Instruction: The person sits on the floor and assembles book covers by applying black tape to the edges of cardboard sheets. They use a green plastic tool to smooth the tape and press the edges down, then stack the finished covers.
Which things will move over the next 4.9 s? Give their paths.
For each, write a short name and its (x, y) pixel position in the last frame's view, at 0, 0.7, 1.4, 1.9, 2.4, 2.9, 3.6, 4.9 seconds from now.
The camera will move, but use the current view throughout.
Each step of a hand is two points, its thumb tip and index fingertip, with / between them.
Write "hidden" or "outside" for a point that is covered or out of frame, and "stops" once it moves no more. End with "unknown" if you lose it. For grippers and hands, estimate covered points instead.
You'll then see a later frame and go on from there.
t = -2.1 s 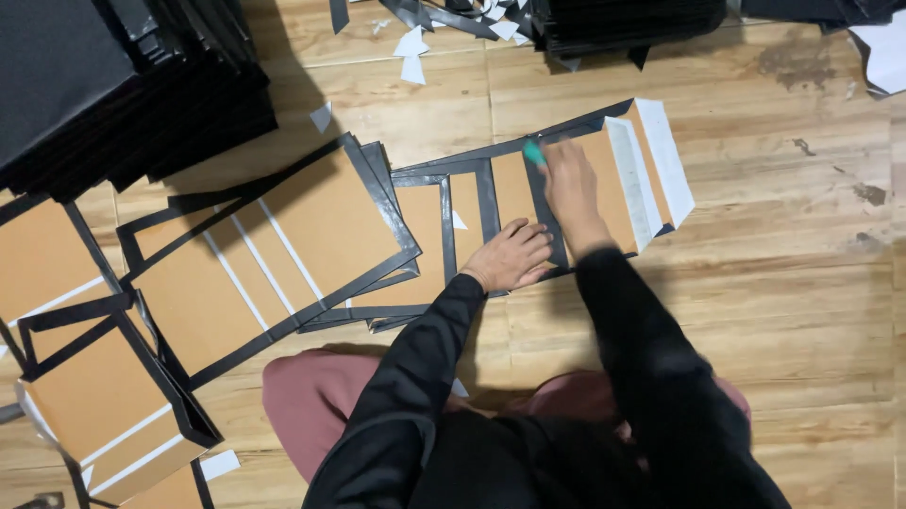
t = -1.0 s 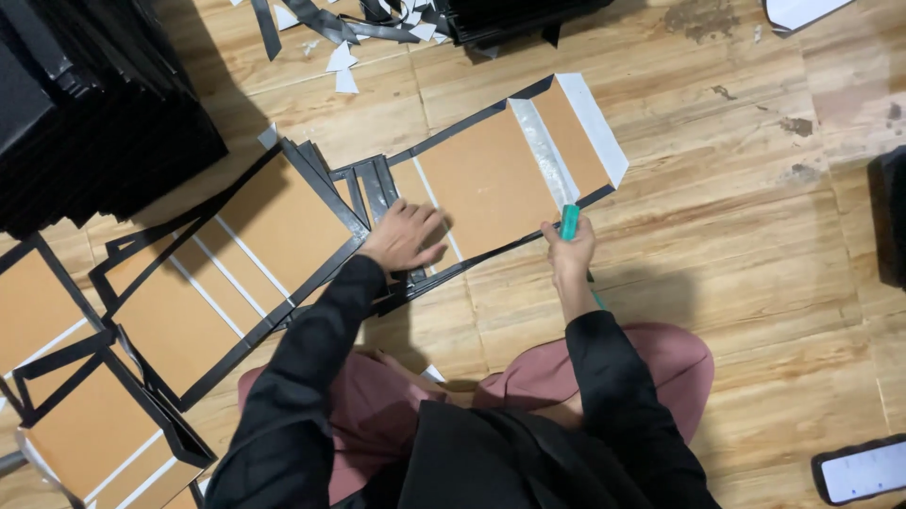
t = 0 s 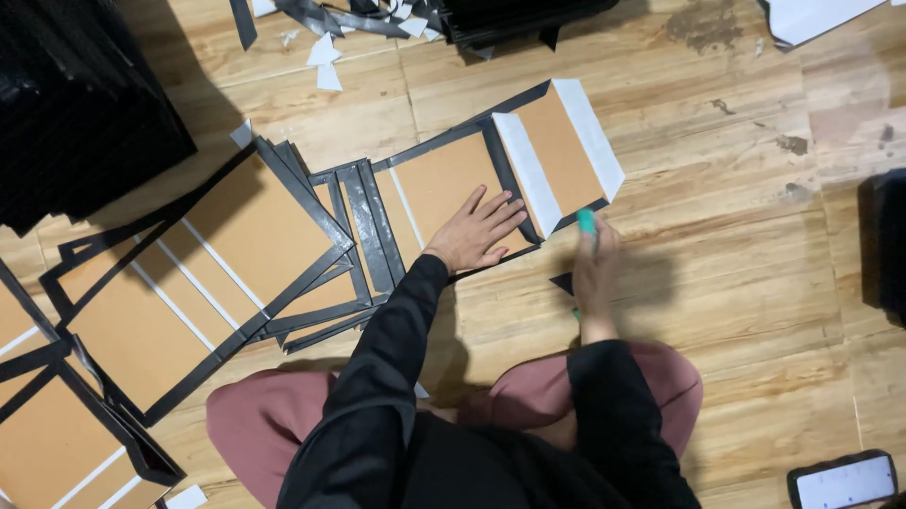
green plastic smoothing tool: (587, 226) (537, 182) (497, 133) (571, 240) (517, 256) (571, 246) (568, 241) (504, 210)
left hand: (508, 249)/(528, 213) (495, 239)/(517, 214) (503, 242)/(515, 218) (510, 279)/(517, 214) (506, 258)/(517, 217) (501, 242)/(512, 217) (483, 232)/(494, 217) (460, 231)/(467, 222)
right hand: (586, 231)/(592, 217) (532, 192)/(547, 187) (501, 146)/(507, 133) (567, 244)/(582, 241) (507, 261)/(521, 255) (577, 251)/(578, 258) (545, 242)/(572, 234) (495, 226)/(499, 229)

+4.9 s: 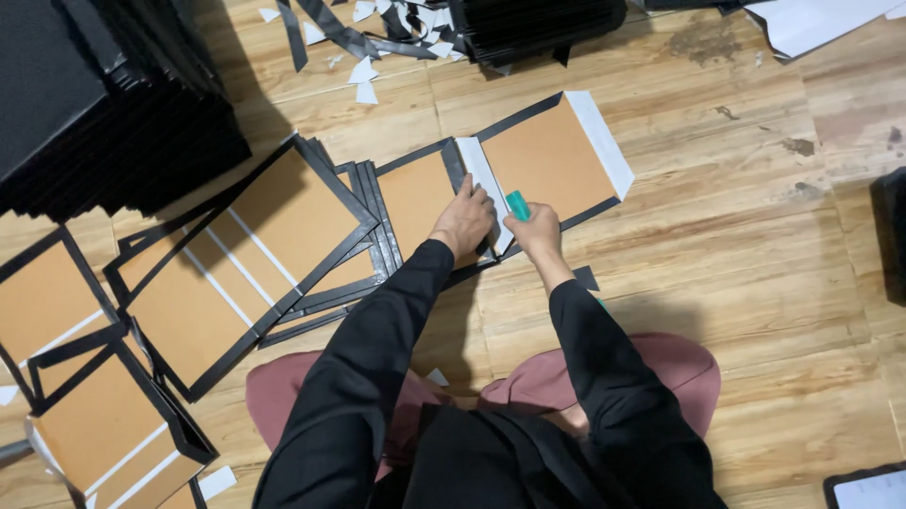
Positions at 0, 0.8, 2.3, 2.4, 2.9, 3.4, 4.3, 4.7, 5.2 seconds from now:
green plastic smoothing tool: (520, 206) (613, 201) (573, 248) (571, 254) (639, 174) (602, 192) (602, 192) (587, 100) (622, 262)
left hand: (478, 223)/(485, 216) (498, 249)/(507, 207) (543, 226)/(560, 200) (553, 217)/(575, 188) (565, 199)/(552, 187) (574, 185)/(620, 151) (573, 180)/(585, 157) (570, 174)/(575, 166) (508, 173)/(507, 150)
right hand: (510, 221)/(515, 225) (604, 207)/(608, 210) (581, 248)/(580, 242) (582, 254)/(579, 251) (619, 175)/(638, 177) (600, 198)/(608, 192) (603, 191)/(611, 187) (583, 106)/(591, 92) (625, 264)/(632, 255)

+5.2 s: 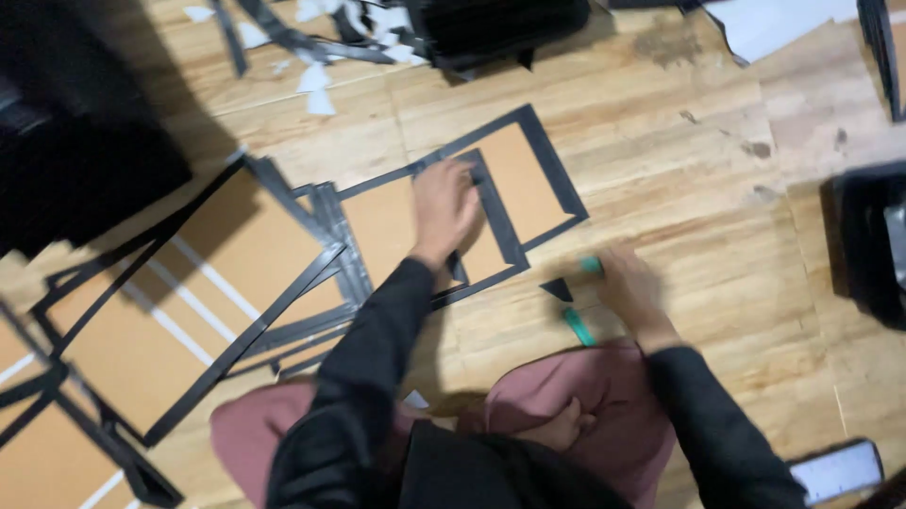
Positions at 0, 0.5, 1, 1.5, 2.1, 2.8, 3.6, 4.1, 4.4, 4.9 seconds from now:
green plastic smoothing tool: (592, 266) (658, 325) stops
stack of black-edged cardboard covers: (319, 269) (322, 261) (350, 239) (384, 218) (380, 233) (445, 225) (433, 234) (404, 285) (401, 294) (396, 285)
left hand: (476, 191)/(474, 167) (370, 312)/(325, 290) (469, 270)/(422, 249) (229, 284)/(202, 288) (232, 306)/(215, 322) (310, 278)/(295, 284) (275, 311)/(244, 297) (238, 401)/(167, 368) (279, 422)/(209, 365) (376, 279)/(368, 251)
right hand: (596, 272)/(602, 263) (481, 226)/(507, 227) (503, 201)/(547, 169) (466, 154)/(481, 153) (457, 197)/(488, 188) (552, 148)/(596, 163) (545, 233)/(576, 208) (534, 290)/(555, 255) (526, 296)/(551, 258) (507, 351)/(521, 330)

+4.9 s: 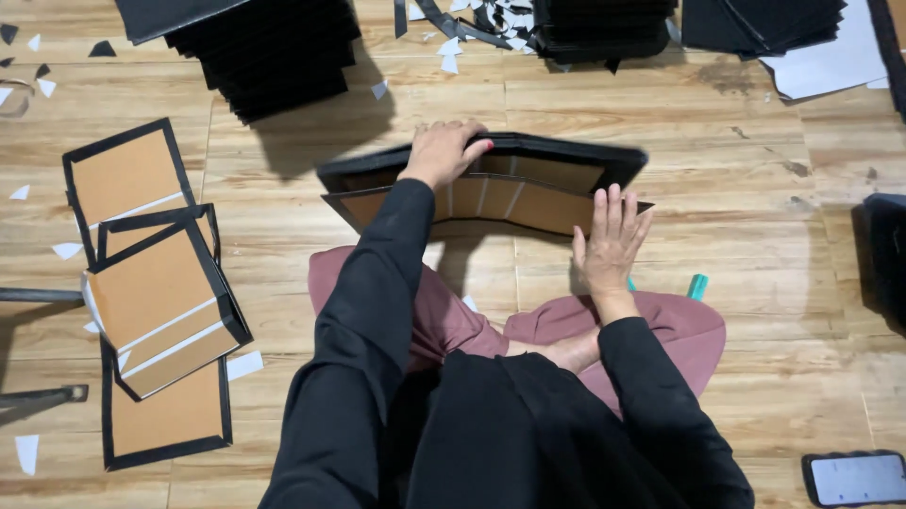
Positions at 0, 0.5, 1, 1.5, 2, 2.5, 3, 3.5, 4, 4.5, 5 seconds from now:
stack of black-edged cardboard covers: (488, 181) (477, 177) (481, 192) (483, 192) (494, 202) (495, 187) (401, 103) (284, 1) outside stops
stack of cardboard covers with white flaps: hidden hidden hidden hidden hidden hidden hidden (760, 202) (760, 202) (759, 221) (769, 205)
left hand: (492, 142)/(485, 131) (483, 135)/(485, 125) (476, 133)/(486, 130) (478, 131)/(487, 130) (349, 197)/(330, 147) (353, 200)/(341, 186) outside (164, 54)/(98, 41) (629, 212)/(635, 199) (713, 264)/(713, 231) (706, 259)/(712, 228)
right hand: (577, 226)/(599, 191) (560, 178)/(568, 134) (549, 190)/(567, 130) (550, 186)/(575, 119) (621, 179)/(656, 138) (590, 195)/(602, 180) outside outside (772, 187)/(806, 179) (811, 179)/(817, 206) (813, 149)/(837, 169)

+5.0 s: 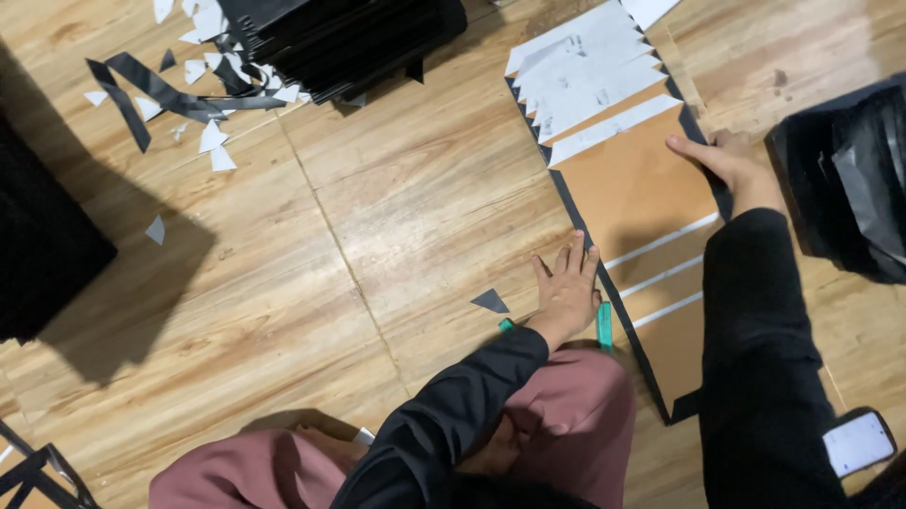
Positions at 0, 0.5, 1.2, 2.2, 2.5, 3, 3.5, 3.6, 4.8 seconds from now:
green plastic smoothing tool: (507, 325) hidden hidden (506, 324) (522, 305) (506, 290) (503, 286) (502, 284) (371, 217)
stack of cardboard covers with white flaps: (644, 212) (654, 226) (466, 259) (332, 296) (351, 277) (363, 267) (367, 266) (364, 268) (342, 275)
left hand: (596, 293)/(595, 249) (588, 296)/(586, 259) (362, 390)/(508, 408) (336, 346)/(309, 322) (339, 339)/(323, 303) (429, 275)/(449, 258) (404, 283)/(440, 247) (394, 290)/(436, 251) (387, 298)/(396, 277)
right hand: (670, 138)/(713, 134) (662, 161)/(669, 141) (666, 122)/(717, 139) (494, 334)/(518, 300) (514, 315)/(531, 296) (498, 300)/(512, 285) (496, 295)/(508, 279) (496, 296)/(508, 279) (382, 225)/(377, 208)

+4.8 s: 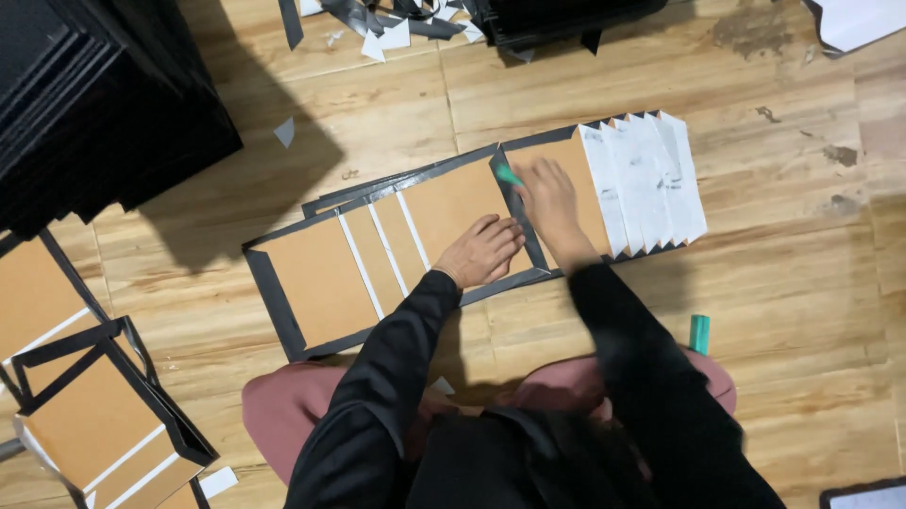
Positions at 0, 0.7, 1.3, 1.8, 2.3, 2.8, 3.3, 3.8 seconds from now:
green plastic smoothing tool: (508, 177) (536, 246) (562, 288) (629, 265) (587, 203) (526, 192) (548, 248) (545, 220)
stack of cardboard covers with white flaps: (474, 226) (469, 230) (474, 225) (458, 234) (457, 234) (455, 236) stops
left hand: (511, 260)/(523, 242) (501, 248)/(515, 231) (505, 252)/(531, 234) (522, 268)/(570, 214) (528, 260)/(553, 219) (529, 246)/(526, 229) (526, 234)/(537, 198) (496, 203)/(497, 166)
right hand: (514, 187)/(516, 169) (533, 250)/(541, 237) (548, 295)/(557, 287) (623, 266)/(632, 259) (578, 210)/(591, 194) (535, 199)/(536, 187) (553, 259)/(556, 246) (545, 231)/(558, 221)

